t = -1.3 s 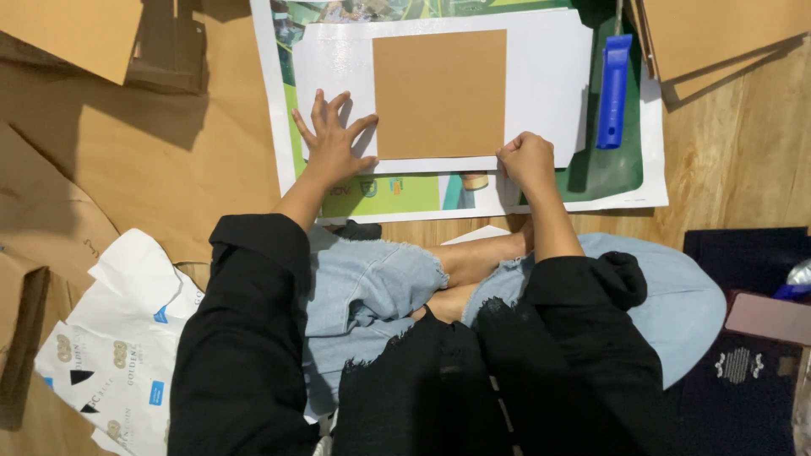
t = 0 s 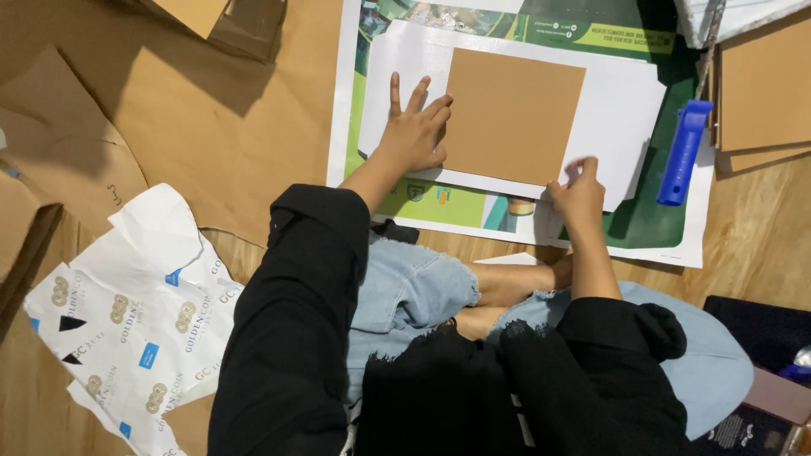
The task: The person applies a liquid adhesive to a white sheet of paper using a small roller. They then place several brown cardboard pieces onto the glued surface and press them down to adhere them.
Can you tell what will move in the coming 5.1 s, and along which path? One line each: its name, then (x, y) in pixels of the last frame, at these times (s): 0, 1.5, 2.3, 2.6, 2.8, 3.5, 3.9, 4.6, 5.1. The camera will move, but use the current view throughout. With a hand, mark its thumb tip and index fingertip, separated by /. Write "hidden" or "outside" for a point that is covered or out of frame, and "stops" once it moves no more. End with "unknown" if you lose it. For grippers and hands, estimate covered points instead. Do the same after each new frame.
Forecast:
narrow brown cardboard piece: hidden (697, 120) (621, 133) (622, 134) (622, 132) (616, 135) (611, 138) stops
left hand: (442, 147)/(442, 117) (544, 173)/(569, 122) (540, 176)/(572, 130) stops
right hand: (554, 183)/(571, 173) (684, 148)/(724, 130) (621, 161)/(650, 139) (622, 161)/(650, 140) (621, 161)/(649, 139) (617, 161)/(642, 144) (608, 165)/(636, 155) stops

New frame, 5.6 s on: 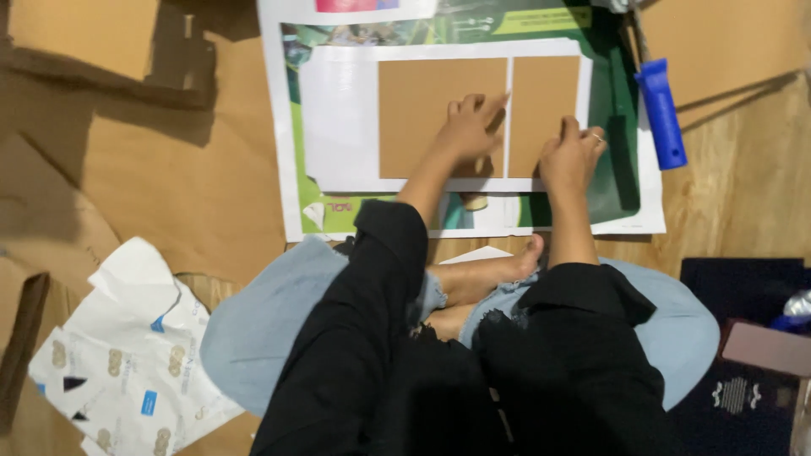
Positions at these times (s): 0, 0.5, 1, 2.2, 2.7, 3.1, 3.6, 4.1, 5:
narrow brown cardboard piece: (84, 30) (123, 51) (116, 55) (329, 115) (346, 113) (343, 118) stops
left hand: (498, 142)/(504, 99) (149, 54)/(112, 66) (132, 68)/(130, 85) (320, 130)/(304, 110) (324, 135)/(318, 102) (326, 140)/(313, 125) stops
right hand: (556, 141)/(566, 122) (566, 147)/(575, 126) (567, 133)/(583, 114) (384, 166)/(390, 152) (376, 178)/(377, 157) stops

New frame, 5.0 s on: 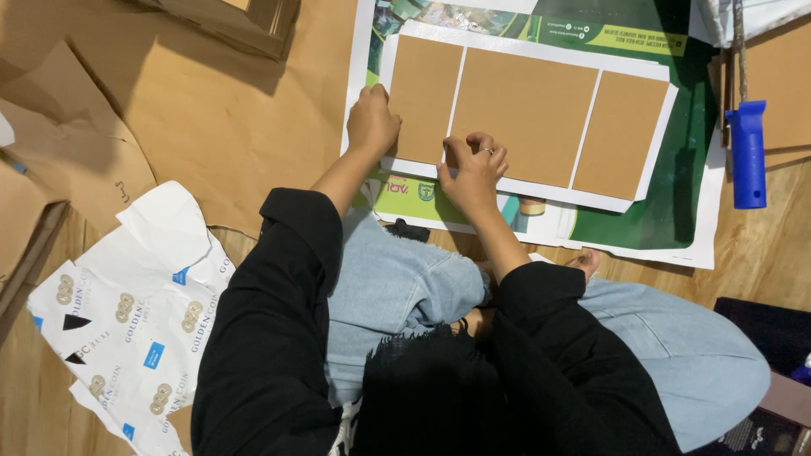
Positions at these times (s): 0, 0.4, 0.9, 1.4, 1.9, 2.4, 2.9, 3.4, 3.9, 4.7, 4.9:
left hand: (394, 116)/(383, 104) (393, 117)/(383, 105) (393, 117)/(384, 103) (393, 117)/(383, 103) (398, 115)/(409, 108) (395, 131)/(404, 100) (415, 136)/(441, 104) (415, 133)/(440, 105) (397, 122)/(360, 89) (384, 121)/(377, 111) (385, 131)/(381, 110)
right hand: (443, 169)/(449, 146) (460, 171)/(464, 139) (441, 170)/(448, 141) (442, 166)/(448, 143) (440, 164)/(445, 146) (441, 164)/(446, 147) (477, 135)/(483, 101) (474, 137)/(482, 103) (618, 167)/(663, 165) (633, 172)/(652, 162) (628, 189)/(649, 166)

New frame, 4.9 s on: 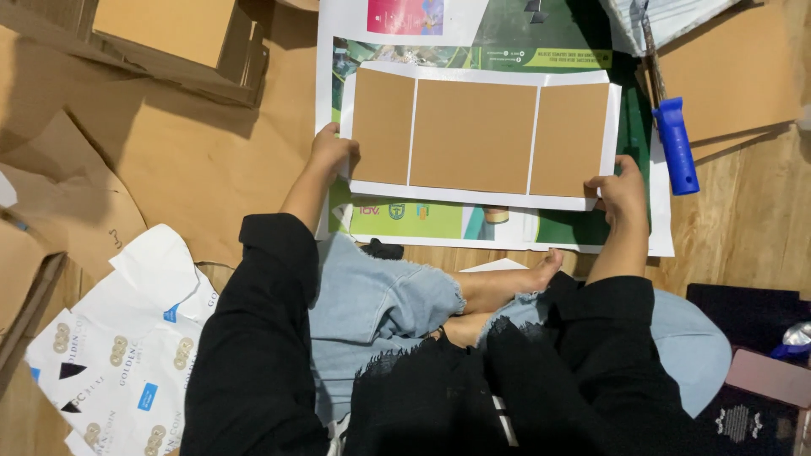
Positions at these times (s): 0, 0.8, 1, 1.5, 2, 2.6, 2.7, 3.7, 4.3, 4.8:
large square brown cardboard piece: (473, 137) outside hidden hidden hidden hidden hidden hidden hidden hidden
narrow brown cardboard piece: (569, 141) outside hidden hidden hidden hidden hidden hidden hidden hidden
narrow brown cardboard piece: (383, 127) outside hidden hidden hidden hidden hidden hidden hidden hidden
white paper sheet with notched corners: (476, 136) outside hidden hidden hidden hidden hidden hidden hidden hidden
small roller with blue handle: (667, 105) (667, 105) (667, 105) (674, 97) (686, 87) (685, 59) (673, 49) (674, 29) (721, 35) (721, 144)
left hand: (357, 156)/(352, 138) outside outside (383, 173)/(382, 135) (372, 172)/(375, 166) (382, 196)/(379, 155) (382, 198)/(378, 156) (395, 205)/(378, 157) stops
right hand: (584, 184)/(600, 162) outside outside (666, 154)/(694, 135) (694, 158)/(715, 147) (685, 91)/(700, 83) (661, 84)/(679, 66) (649, 59)/(661, 48) (735, 36)/(755, 35) outside

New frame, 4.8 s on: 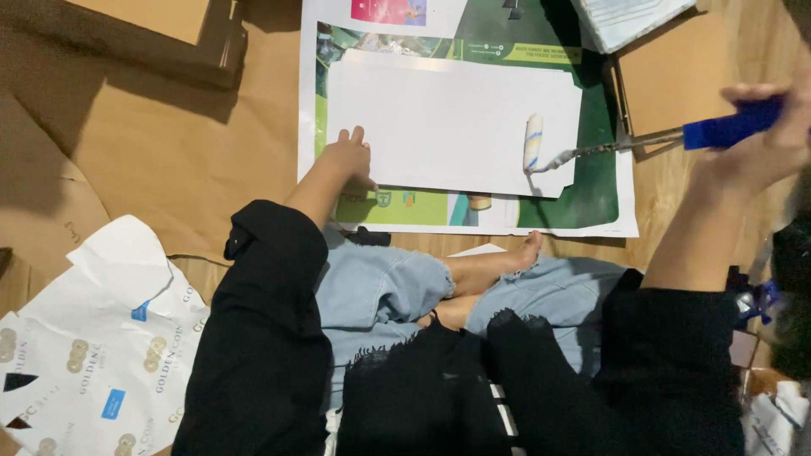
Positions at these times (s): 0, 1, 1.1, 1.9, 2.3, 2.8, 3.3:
small roller with blue handle: (678, 134) (536, 144) (455, 143) (411, 73) (436, 46) (692, 75) (456, 84)
left hand: (379, 191)/(362, 153) (240, 83)/(253, 83) (243, 86)/(256, 90) (248, 84)/(268, 100) (294, 92)/(304, 109) (321, 102)/(299, 95) (264, 83)/(262, 81)
right hand: (806, 68)/(772, 96) (594, 95)/(589, 121) (494, 101)/(507, 115) (455, 23)/(476, 36) outside/(506, 9) (746, 63)/(755, 81) (489, 49)/(509, 57)

